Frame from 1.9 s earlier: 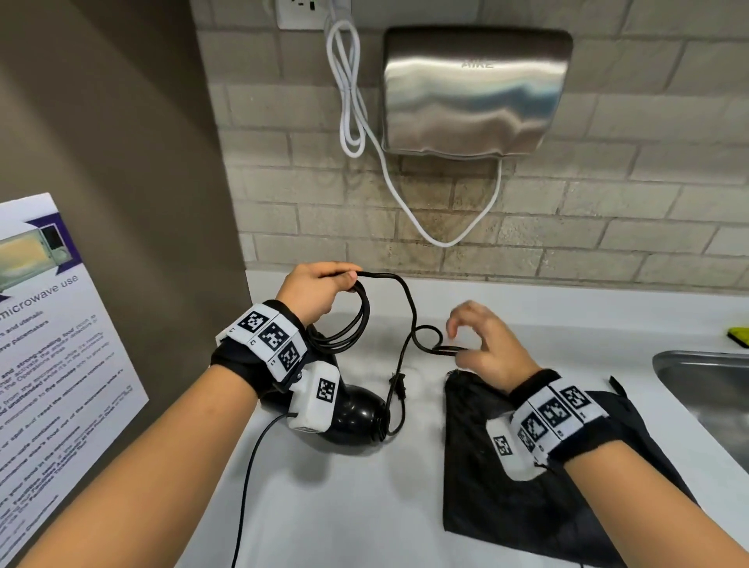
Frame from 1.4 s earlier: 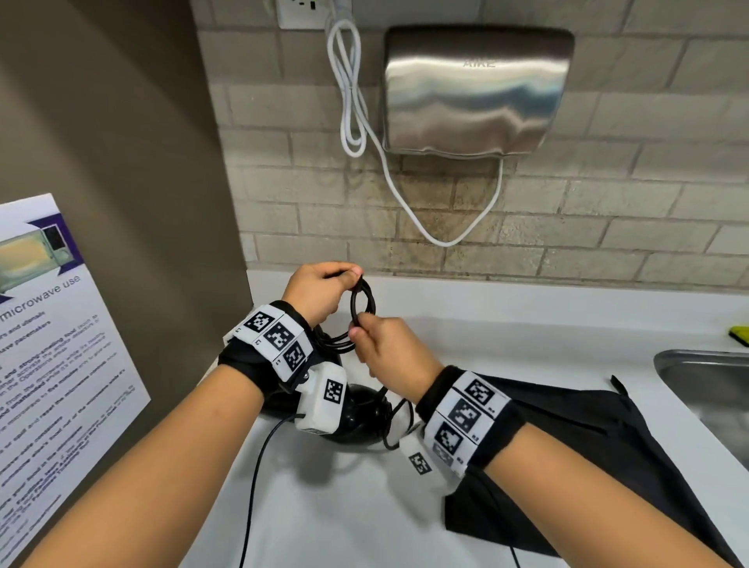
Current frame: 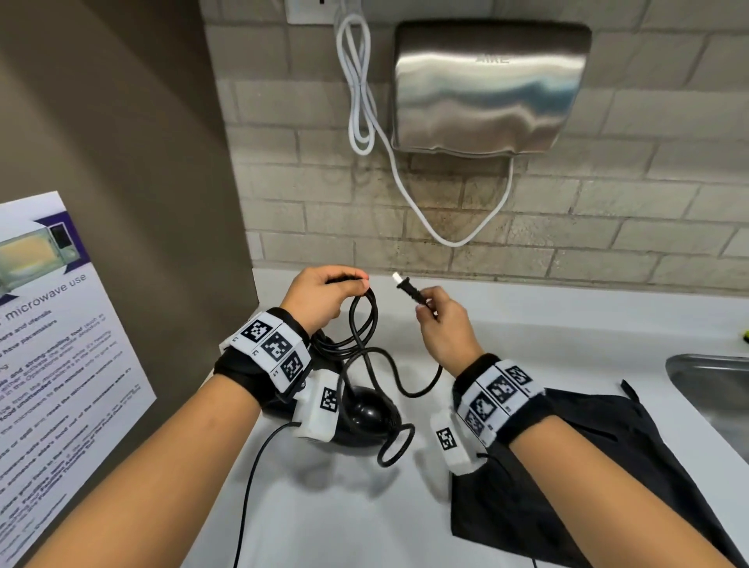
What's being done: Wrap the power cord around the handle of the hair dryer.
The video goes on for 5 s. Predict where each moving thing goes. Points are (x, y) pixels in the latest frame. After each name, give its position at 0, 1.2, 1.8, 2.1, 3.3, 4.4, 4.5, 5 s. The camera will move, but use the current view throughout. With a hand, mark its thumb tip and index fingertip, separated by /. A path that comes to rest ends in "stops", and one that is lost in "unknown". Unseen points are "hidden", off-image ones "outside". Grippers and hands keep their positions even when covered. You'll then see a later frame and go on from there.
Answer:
black hair dryer: (360, 412) (362, 420) (349, 418) stops
black power cord: (365, 330) (368, 345) (362, 344) (357, 343) (351, 351) (354, 341) (359, 342) (365, 336)
left hand: (366, 280)/(369, 275) (386, 299)/(392, 287) (351, 298)/(356, 292) (354, 292)/(359, 286) (335, 305)/(343, 305) (342, 293)/(351, 293) (351, 298)/(357, 300) (368, 309)/(375, 311)
right hand: (421, 303)/(415, 298) (375, 317)/(359, 307) (473, 329)/(473, 331) (396, 337)/(366, 317) (434, 318)/(420, 298) (356, 338)/(342, 339) (356, 321)/(345, 324) (381, 289)/(378, 289)

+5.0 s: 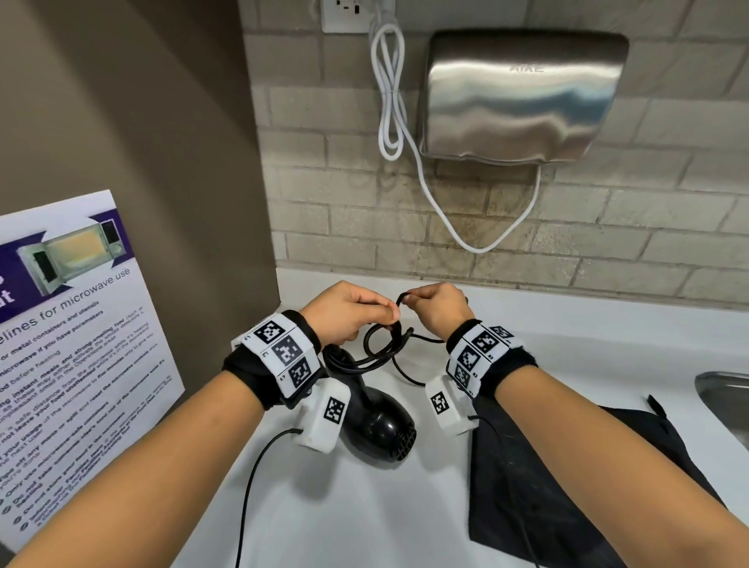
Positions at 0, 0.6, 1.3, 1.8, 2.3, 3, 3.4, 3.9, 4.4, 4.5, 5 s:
black power cord: (390, 338) (380, 340) (381, 341) (380, 344) (380, 333) (381, 343) (383, 333) (399, 339) (408, 339) (410, 337) (391, 318)
left hand: (396, 312)/(403, 313) (381, 299)/(388, 300) (378, 287)/(385, 291) (387, 298)/(394, 303) (372, 296)/(376, 297) (382, 306)/(384, 300) (375, 307)/(382, 304) (400, 319)/(399, 318) (408, 322)/(418, 318) (409, 321)/(417, 320) (382, 285)/(393, 292)
right hand: (406, 293)/(403, 293) (411, 331)/(388, 320) (375, 353)/(368, 335) (374, 318)/(372, 325) (471, 294)/(464, 297) (385, 376)/(375, 368) (416, 321)/(420, 318) (426, 295)/(423, 286) (421, 285)/(418, 274) (419, 282)/(414, 271) (446, 305)/(437, 283)

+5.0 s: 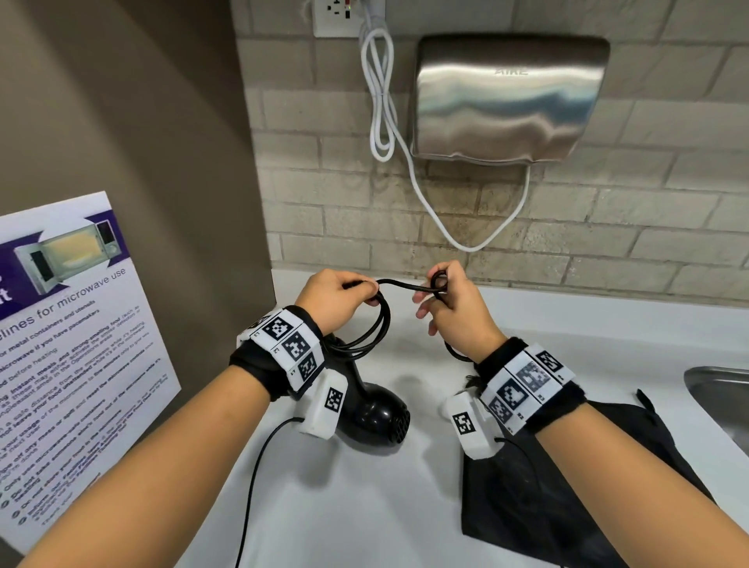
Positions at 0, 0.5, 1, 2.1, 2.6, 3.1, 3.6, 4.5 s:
black power cord: (383, 315) (385, 324) (384, 322) (378, 340) (373, 340) (376, 338) stops
left hand: (374, 283)/(384, 289) (380, 292)/(391, 289) (374, 279)/(382, 283) (395, 302)/(393, 288) (394, 297)/(390, 289) (386, 292)/(387, 286) (384, 282)/(385, 284) (378, 283)/(384, 287)
right hand: (437, 302)/(427, 280) (456, 302)/(459, 298) (415, 342)/(421, 334) (482, 329)/(470, 333) (517, 401)/(499, 391) (495, 351)/(480, 342) (396, 322)/(388, 322) (474, 321)/(476, 326)

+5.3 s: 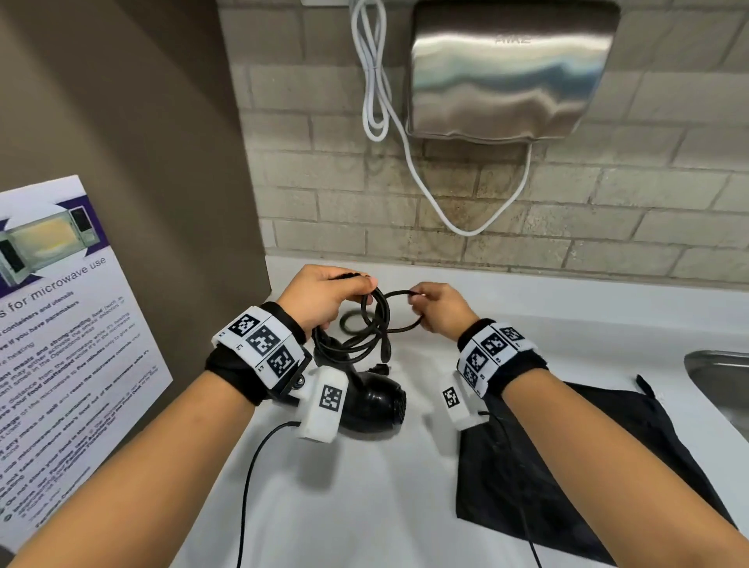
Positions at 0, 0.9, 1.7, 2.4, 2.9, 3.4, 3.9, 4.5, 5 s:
black power cord: (374, 323) (371, 330) (371, 327) (375, 327) (379, 325) (379, 327) (390, 335) (379, 323) (385, 325)
left hand: (371, 276)/(375, 286) (373, 276)/(373, 285) (370, 280)/(372, 289) (378, 288)/(381, 298) (378, 285)/(379, 297) (382, 286)/(380, 290) (395, 294)/(395, 302) (380, 283)/(385, 283) (388, 293)/(383, 295)
right hand: (410, 300)/(405, 304) (375, 318)/(360, 315) (389, 289)/(379, 292) (390, 271)/(399, 288) (420, 277)/(429, 293) (421, 300)/(396, 294) (394, 276)/(405, 292) (390, 323)/(384, 328) (409, 282)/(396, 289)

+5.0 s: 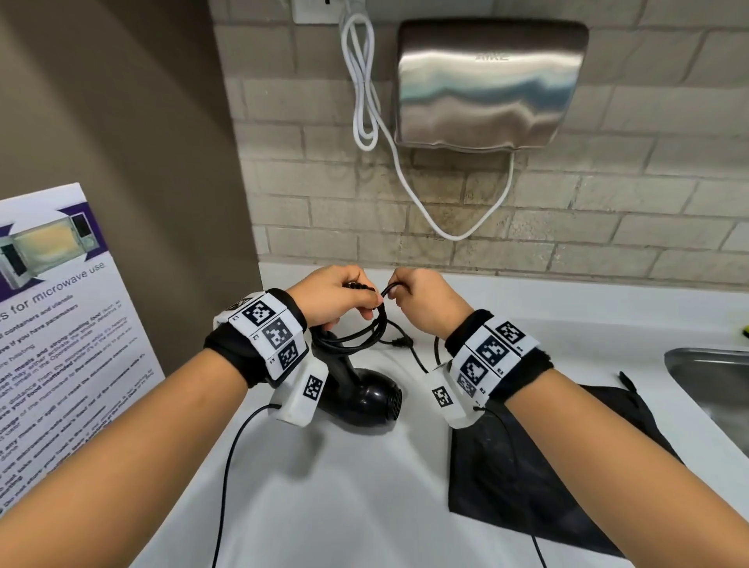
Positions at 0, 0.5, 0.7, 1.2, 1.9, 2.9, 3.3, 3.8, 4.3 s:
left hand: (379, 293)/(374, 296) (377, 283)/(386, 275) (376, 279)/(385, 273) (377, 283)/(385, 279) (382, 281)/(388, 277) (381, 275)/(389, 273) (387, 281)/(395, 275) (380, 280)/(388, 273) (368, 280)/(377, 274)
right hand: (400, 283)/(387, 291) (397, 277)/(389, 285) (400, 295)/(390, 295) (438, 300)/(427, 298) (492, 371)/(495, 377) (373, 294)/(408, 280) (376, 293)/(376, 294) (414, 286)/(400, 286) (375, 327)/(356, 324)

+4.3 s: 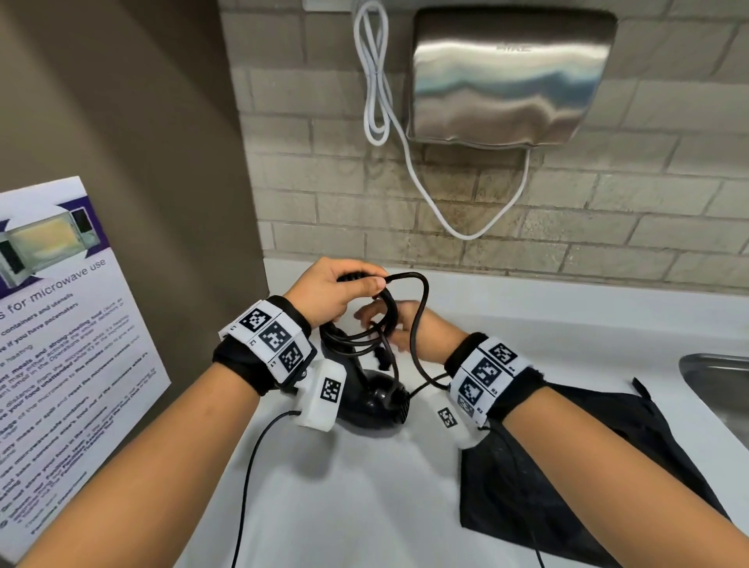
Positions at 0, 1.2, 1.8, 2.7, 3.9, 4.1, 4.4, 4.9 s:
black power cord: (380, 324) (369, 321) (364, 327) (375, 319) (394, 324) (392, 321) (392, 319) (394, 313)
left hand: (378, 281)/(389, 275) (360, 259)/(372, 257) (362, 253)/(372, 257) (374, 288)/(376, 275) (399, 286)/(393, 281) (397, 286)/(403, 260) (396, 283)/(405, 276) (397, 278)/(404, 274)
right hand: (384, 330)/(365, 326) (383, 281)/(369, 281) (378, 289)/(365, 266) (453, 290)/(430, 278) (422, 246)/(416, 259) (419, 247)/(418, 261) (410, 270)/(411, 286) (444, 408)/(423, 411)

